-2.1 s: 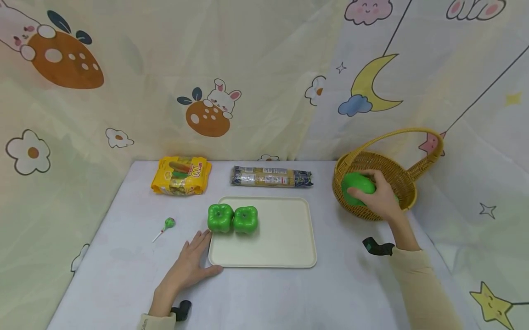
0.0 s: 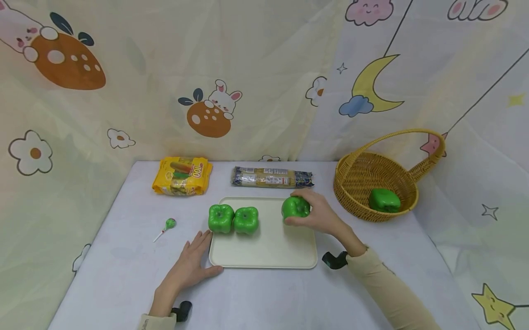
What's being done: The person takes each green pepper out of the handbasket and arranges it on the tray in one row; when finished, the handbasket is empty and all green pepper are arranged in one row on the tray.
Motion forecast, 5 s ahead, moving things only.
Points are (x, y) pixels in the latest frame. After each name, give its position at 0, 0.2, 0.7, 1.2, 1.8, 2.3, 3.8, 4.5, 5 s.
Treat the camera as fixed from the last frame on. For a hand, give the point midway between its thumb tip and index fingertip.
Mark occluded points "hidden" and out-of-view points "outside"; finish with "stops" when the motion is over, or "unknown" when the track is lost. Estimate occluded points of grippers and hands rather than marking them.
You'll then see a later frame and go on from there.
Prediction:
green bell pepper: (296, 209) (290, 213) (282, 216) (279, 218) (273, 217) stops
right hand: (289, 210) (283, 215) (274, 217) (271, 219) (264, 217) (262, 218) (269, 215) (291, 207) (319, 200)

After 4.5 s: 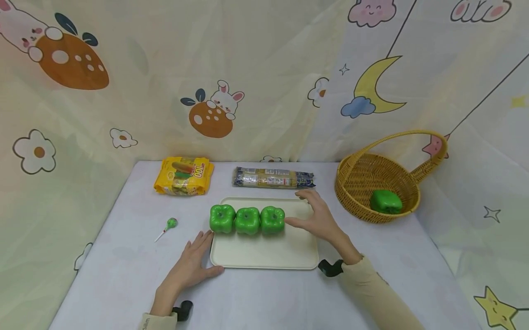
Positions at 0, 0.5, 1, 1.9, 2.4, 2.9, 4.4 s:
right hand: (293, 208) (320, 201) (345, 192) (373, 183) (380, 186) (381, 192) (387, 186)

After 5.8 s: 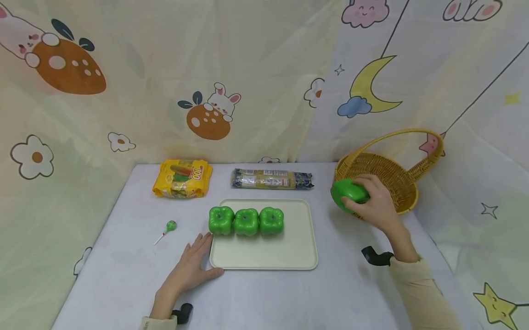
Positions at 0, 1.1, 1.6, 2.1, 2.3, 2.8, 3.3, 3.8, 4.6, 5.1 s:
green bell pepper: (349, 194) (315, 204) (311, 204) (309, 206) (309, 207) (306, 214) (301, 219) (299, 219) stops
right hand: (351, 192) (313, 203) (309, 204) (306, 206) (305, 207) (299, 213) (295, 218) (292, 220) stops

